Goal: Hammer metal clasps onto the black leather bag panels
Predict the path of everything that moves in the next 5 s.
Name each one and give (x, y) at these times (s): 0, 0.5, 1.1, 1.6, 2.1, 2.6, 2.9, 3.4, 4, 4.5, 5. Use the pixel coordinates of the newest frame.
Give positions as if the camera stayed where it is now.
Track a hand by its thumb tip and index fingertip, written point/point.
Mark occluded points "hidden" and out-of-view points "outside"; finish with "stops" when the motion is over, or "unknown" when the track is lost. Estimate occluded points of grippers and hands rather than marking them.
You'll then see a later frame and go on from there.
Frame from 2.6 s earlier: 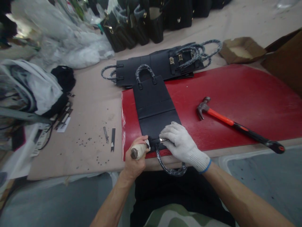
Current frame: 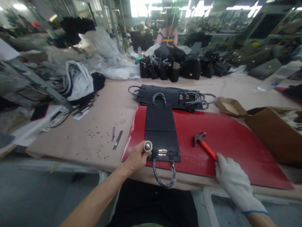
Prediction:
red and black claw hammer: (216, 158) (223, 149) (186, 166) (205, 149) (211, 157) stops
awl with white-wrapped handle: (148, 147) (149, 147) (151, 148) (149, 148) (137, 145) (141, 145) (155, 147) (157, 151) (157, 150) (156, 147) (154, 150)
left hand: (149, 152)/(152, 148) (149, 152)/(152, 150) (150, 151)/(154, 151) (149, 152)/(153, 149) (144, 148)/(144, 146) (150, 149)/(148, 146) (164, 151)/(162, 147) (166, 154)/(164, 150) (165, 153)/(163, 150) (164, 151)/(162, 148) (162, 155)/(160, 152)
right hand: (218, 162)/(218, 157) (207, 158)/(201, 154) (182, 169)/(185, 171) (197, 155)/(200, 147) (170, 160)/(174, 149) (174, 161)/(176, 150) (174, 161)/(176, 151) (175, 162)/(174, 157) (175, 162)/(174, 158) (176, 162)/(174, 157) (171, 178)/(167, 175)

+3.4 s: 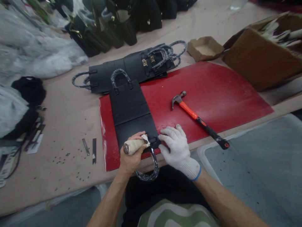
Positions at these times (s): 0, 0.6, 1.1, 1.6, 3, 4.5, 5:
awl with white-wrapped handle: (135, 145) (135, 144) (133, 141) (132, 145) (131, 148) (132, 142) (138, 131)
black leather bag panel with handles: (132, 117) (132, 117) (132, 117) (132, 117) (133, 127) (132, 128) (128, 121)
left hand: (146, 143)/(143, 140) (146, 142)/(143, 139) (144, 140)/(141, 137) (142, 146)/(140, 143) (141, 153)/(140, 147) (145, 147)/(145, 143) (145, 138)/(147, 134)
right hand: (161, 144)/(158, 139) (161, 144)/(158, 141) (162, 144)/(157, 140) (159, 166)/(156, 163) (155, 162)/(149, 151) (154, 162)/(155, 164) (151, 149)/(153, 152)

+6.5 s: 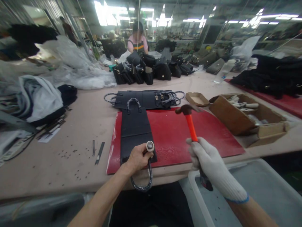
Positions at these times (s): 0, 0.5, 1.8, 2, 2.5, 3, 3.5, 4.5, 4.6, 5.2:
red and black claw hammer: (194, 140) (230, 128) (181, 146) stops
awl with white-wrapped handle: (150, 147) (150, 147) (130, 139) (97, 139) (78, 153) stops
left hand: (151, 153)/(152, 152) (151, 154)/(151, 154) (138, 140)/(138, 141) (106, 141)/(104, 143) (113, 155)/(114, 152) (126, 162)/(131, 160) (121, 166)/(129, 165) (122, 164)/(127, 155) (111, 158)/(117, 152) (100, 153)/(98, 155)
right hand: (193, 141)/(188, 142) (209, 147)/(202, 144) (153, 159)/(149, 148) (153, 159)/(149, 148) (153, 156)/(149, 147) (144, 158)/(144, 157) (147, 160)/(146, 164) (148, 160)/(146, 150) stops

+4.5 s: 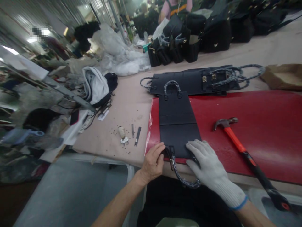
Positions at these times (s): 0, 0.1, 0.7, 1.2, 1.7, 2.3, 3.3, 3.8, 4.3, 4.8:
red and black claw hammer: (243, 153) (243, 153) (243, 153) (243, 153) (243, 153) (243, 153) (243, 153) (240, 154) (256, 153) hidden
flat two-pronged metal punch: (137, 136) (137, 136) (139, 134) (138, 133) (166, 142) (170, 147) (174, 146) (175, 146) (178, 144) (179, 145)
left hand: (160, 155)/(166, 147) (149, 145)/(154, 141) (138, 137)/(137, 139) (142, 134)/(139, 133) (170, 144)/(168, 142) (173, 148)/(172, 146) (175, 148)/(178, 146) (176, 148)/(179, 146) stops
right hand: (189, 157)/(187, 146) (189, 157)/(186, 145) (189, 159)/(185, 147) (189, 160)/(185, 147) (189, 160)/(185, 147) (189, 159)/(185, 147) (189, 160)/(185, 148) (238, 156)/(241, 149) (243, 154)/(235, 159) unknown

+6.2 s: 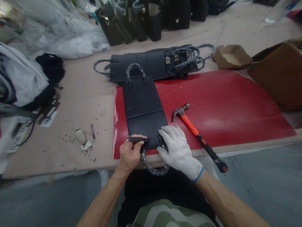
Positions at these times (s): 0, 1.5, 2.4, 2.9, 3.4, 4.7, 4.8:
red and black claw hammer: (197, 134) (199, 133) (291, 149) (205, 137) (200, 130) stops
flat two-pronged metal punch: (138, 139) (151, 137) (151, 134) (152, 135) (152, 138) (104, 136) (104, 136)
left hand: (141, 140)/(142, 138) (151, 139)/(154, 138) (151, 139)/(154, 137) (151, 139)/(155, 137) (153, 140)/(154, 139) (97, 129)/(95, 132) unknown
right hand: (160, 146)/(158, 132) (199, 137)/(202, 131) (224, 167)/(225, 172) (205, 139)/(208, 141) (159, 144)/(157, 130) (159, 140)/(158, 128) (159, 141)/(158, 129)

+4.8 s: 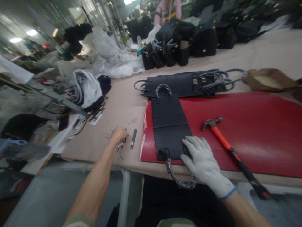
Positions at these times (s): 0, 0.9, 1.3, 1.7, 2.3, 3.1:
red and black claw hammer: (230, 149) (230, 149) (230, 149) (230, 149) (235, 154) (218, 180)
thin round metal punch: (130, 133) (170, 143) (172, 143) (174, 145) (176, 149) (176, 150)
right hand: (184, 153)/(183, 141) (183, 156)/(182, 142) (183, 156)/(183, 142) (193, 152)/(193, 141) (232, 151)/(227, 150) (216, 181)/(221, 192)

